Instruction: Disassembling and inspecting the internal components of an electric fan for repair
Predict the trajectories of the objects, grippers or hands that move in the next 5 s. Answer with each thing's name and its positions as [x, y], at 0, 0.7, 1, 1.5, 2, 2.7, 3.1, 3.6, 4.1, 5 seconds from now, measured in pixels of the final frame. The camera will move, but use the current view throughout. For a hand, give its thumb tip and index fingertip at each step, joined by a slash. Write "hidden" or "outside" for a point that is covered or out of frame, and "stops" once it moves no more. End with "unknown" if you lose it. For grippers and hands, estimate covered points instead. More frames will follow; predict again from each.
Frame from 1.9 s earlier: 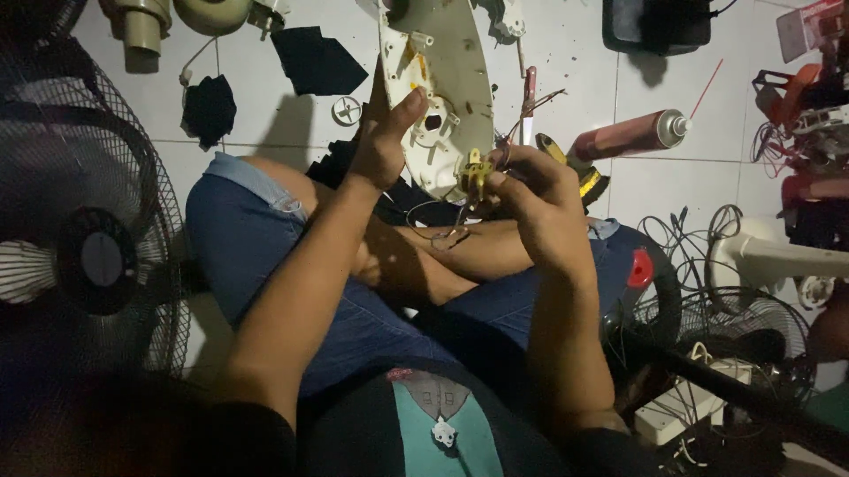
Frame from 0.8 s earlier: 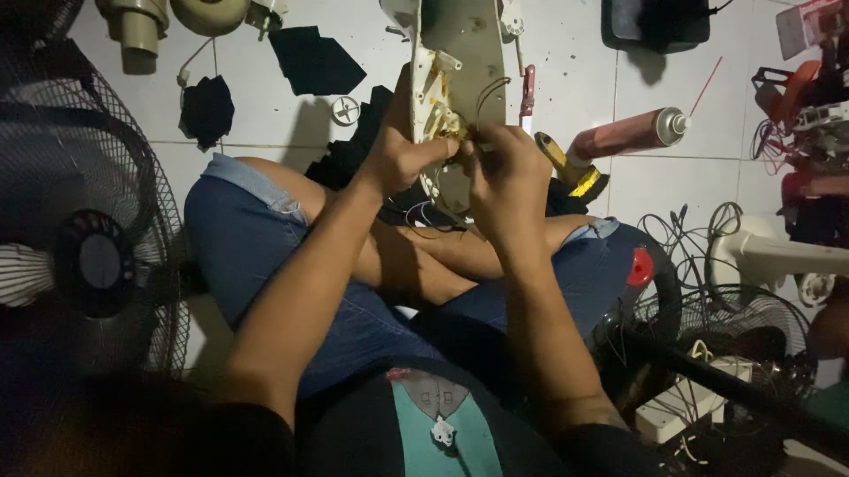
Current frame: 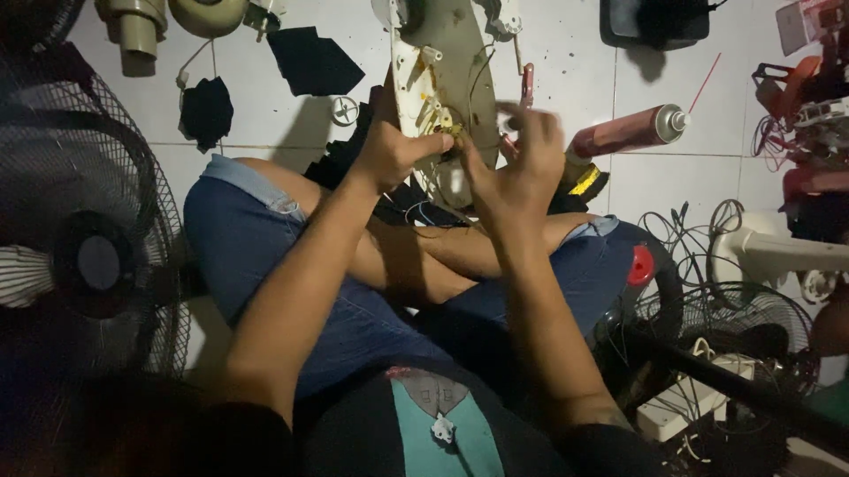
cream plastic fan housing: [443, 82] [460, 90] [461, 90] [462, 90] [463, 90] [462, 90] [462, 91] [462, 92] [460, 93] [375, 56]
yellowish rotary switch with wires: [448, 134] [459, 136] [458, 135] [460, 136] [461, 135] [463, 135] [461, 136] [461, 135] [459, 135] [391, 83]
left hand: [443, 141]/[444, 116] [466, 155]/[454, 116] [473, 150]/[459, 121] [466, 148]/[465, 118] [467, 150]/[461, 121] [467, 149]/[462, 116] [465, 150]/[463, 113] [465, 150]/[459, 110] [460, 158]/[455, 127] [397, 85]/[367, 58]
right hand: [462, 139]/[497, 110] [461, 145]/[469, 125] [466, 140]/[476, 122] [479, 140]/[475, 121] [480, 141]/[478, 116] [478, 138]/[478, 106] [476, 139]/[478, 107] [476, 139]/[479, 110] [468, 142]/[474, 113] [494, 106]/[492, 106]

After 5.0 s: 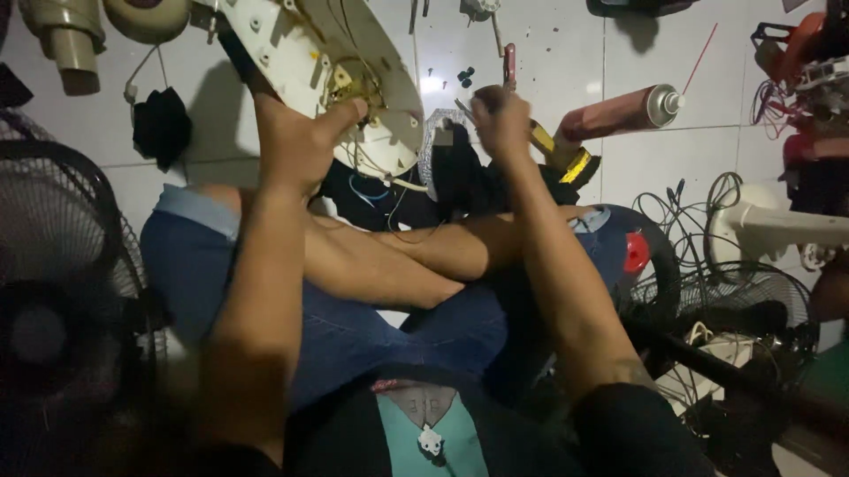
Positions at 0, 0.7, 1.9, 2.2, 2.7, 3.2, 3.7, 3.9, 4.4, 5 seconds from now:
cream plastic fan housing: [332, 66] [381, 67] [430, 86] [432, 86] [432, 85] [430, 84] [393, 79] [352, 62] [363, 58] [378, 71]
yellowish rotary switch with wires: [353, 95] [397, 120] [416, 145] [417, 148] [416, 148] [413, 146] [399, 124] [370, 107] [382, 101] [391, 118]
left hand: [360, 97]/[324, 68] [396, 127]/[376, 84] [424, 154]/[406, 84] [426, 154]/[413, 96] [427, 156]/[412, 97] [429, 154]/[411, 87] [411, 141]/[375, 123] [374, 109]/[334, 101] [381, 102]/[319, 86] [370, 127]/[350, 108]
right hand: [475, 98]/[473, 98] [468, 69]/[468, 68] [448, 140]/[432, 144] [435, 146]/[430, 140] [436, 139]/[439, 135] [433, 134]/[447, 142] [495, 64]/[491, 77] [454, 92]/[456, 92] [439, 94]/[441, 97] [424, 160]/[434, 151]

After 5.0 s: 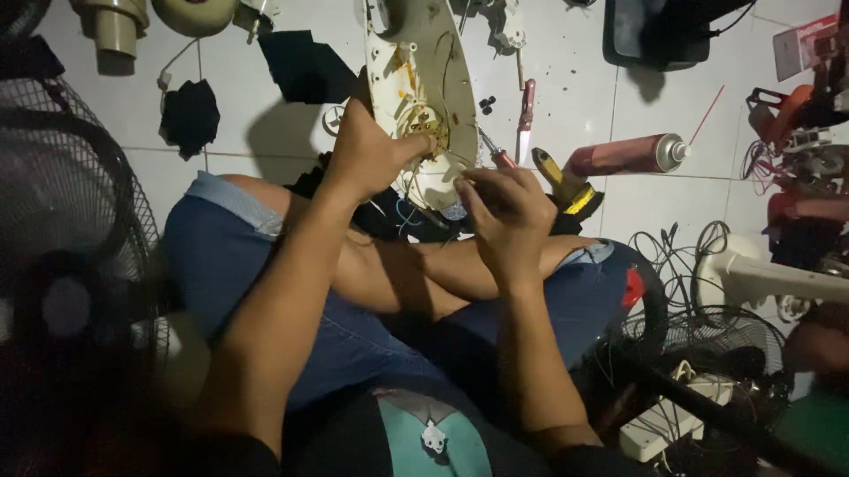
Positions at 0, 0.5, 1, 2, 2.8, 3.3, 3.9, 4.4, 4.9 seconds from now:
cream plastic fan housing: [419, 90] [435, 98] [439, 97] [436, 98] [435, 99] [442, 99] stops
yellowish rotary switch with wires: [424, 135] [437, 144] [439, 146] [442, 152] [442, 154] [446, 155] stops
left hand: [405, 141]/[387, 121] [428, 147]/[407, 123] [430, 146]/[413, 127] [444, 145]/[420, 128] [447, 153]/[425, 147] [445, 161]/[437, 141] [452, 152]/[434, 140] [435, 155]/[416, 147] [457, 153]/[439, 130]
right hand: [455, 179]/[467, 171] [438, 172]/[447, 170] [438, 171]/[448, 174] [450, 176]/[454, 177] [449, 179]/[458, 180] [453, 184]/[460, 182] stops

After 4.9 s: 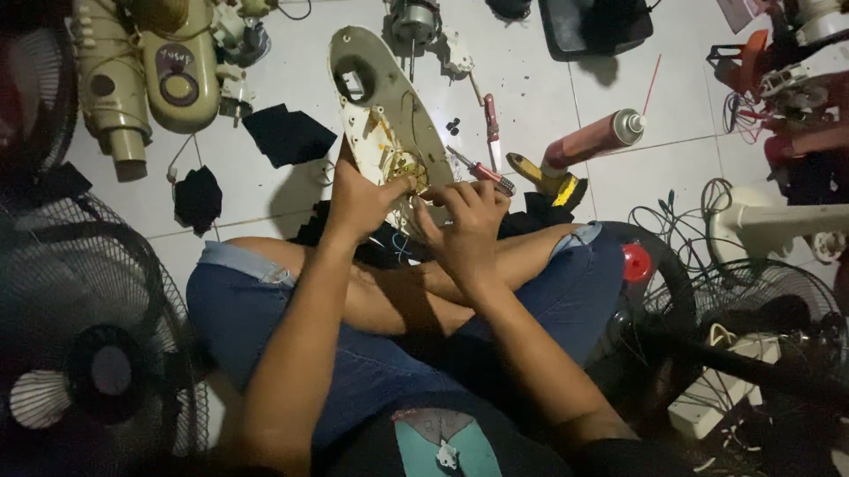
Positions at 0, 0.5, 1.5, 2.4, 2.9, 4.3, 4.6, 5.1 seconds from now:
cream plastic fan housing: [390, 133] [388, 130] [370, 128] [398, 130] [402, 129] [406, 129] stops
yellowish rotary switch with wires: [409, 176] [408, 176] [393, 162] [413, 171] [416, 172] stops
red-handled screwdriver: [482, 171] [482, 171] [478, 169] [446, 181] [439, 183] [414, 185] [418, 186] [412, 189]
left hand: [413, 172]/[395, 157] [413, 173]/[394, 154] [401, 167]/[378, 154] [406, 181]/[386, 164] [414, 179]/[392, 161] [415, 177]/[384, 167] [427, 173]/[381, 155] [423, 178]/[381, 139]
right hand: [419, 197]/[426, 199] [416, 194]/[427, 201] [491, 180]/[497, 173] [468, 185]/[466, 178] [459, 185]/[457, 178] [436, 194]/[432, 147] [444, 202]/[433, 151] [434, 198]/[429, 152]

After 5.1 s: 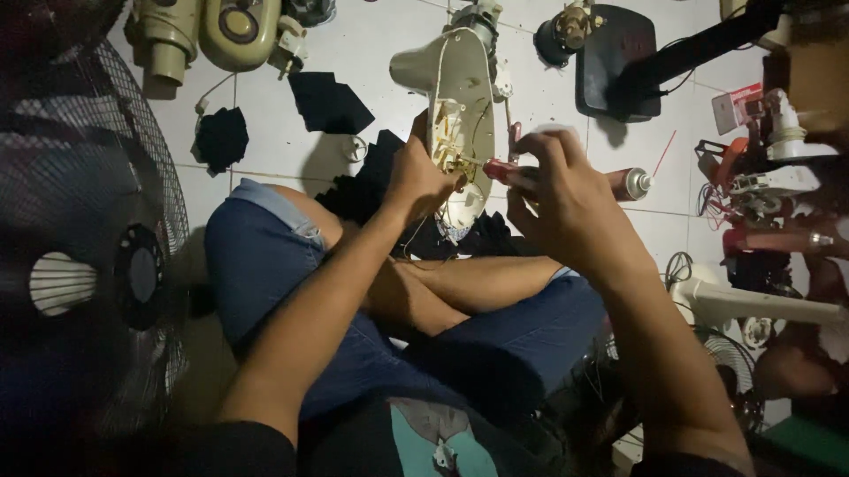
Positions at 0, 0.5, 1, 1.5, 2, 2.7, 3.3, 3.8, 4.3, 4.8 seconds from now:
red-handled screwdriver: [504, 171] [497, 168] [504, 171] [504, 172] [504, 168] [505, 172] [515, 202] [509, 201] [516, 196] [509, 202]
left hand: [462, 176]/[432, 130] [464, 173]/[428, 154] [467, 176]/[434, 160] [463, 167]/[433, 144] [463, 164]/[435, 144] [460, 162]/[435, 125] [458, 166]/[438, 144] [458, 163]/[435, 142] [451, 166]/[434, 149] [455, 155]/[431, 128]
right hand: [507, 188]/[524, 143] [508, 189]/[522, 156] [496, 186]/[521, 156] [506, 181]/[522, 154] [503, 186]/[521, 152] [502, 178]/[518, 154] [518, 205]/[522, 201] [511, 210]/[517, 200] [531, 190]/[539, 187] [524, 221]/[535, 196]

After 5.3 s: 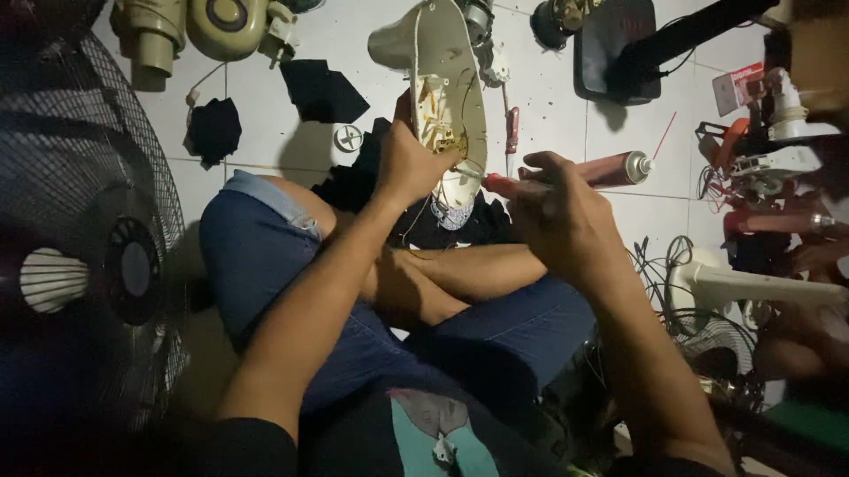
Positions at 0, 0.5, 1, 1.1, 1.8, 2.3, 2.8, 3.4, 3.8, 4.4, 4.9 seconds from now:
cream plastic fan housing: [448, 106] [447, 105] [444, 106] [445, 107] [446, 104] [445, 105] [448, 104] [446, 104] [439, 103] [427, 91] [431, 89]
yellowish rotary switch with wires: [451, 147] [450, 148] [449, 150] [449, 151] [450, 147] [449, 148] [451, 147] [449, 146] [443, 143] [436, 132] [438, 132]
left hand: [446, 159]/[425, 133] [448, 151]/[424, 122] [454, 149]/[423, 120] [450, 151]/[423, 117] [453, 147]/[421, 129] [454, 145]/[424, 122] [443, 153]/[418, 136] [453, 146]/[418, 116] [452, 144]/[415, 117] [447, 149]/[431, 135] [447, 156]/[434, 145]
right hand: [512, 201]/[530, 159] [506, 206]/[514, 178] [505, 207]/[520, 168] [496, 200]/[520, 154] [502, 197]/[523, 166] [501, 202]/[525, 168] [498, 202]/[524, 171] [505, 211]/[513, 181] [494, 204]/[507, 185] [513, 198]/[508, 181] [500, 203]/[492, 176]

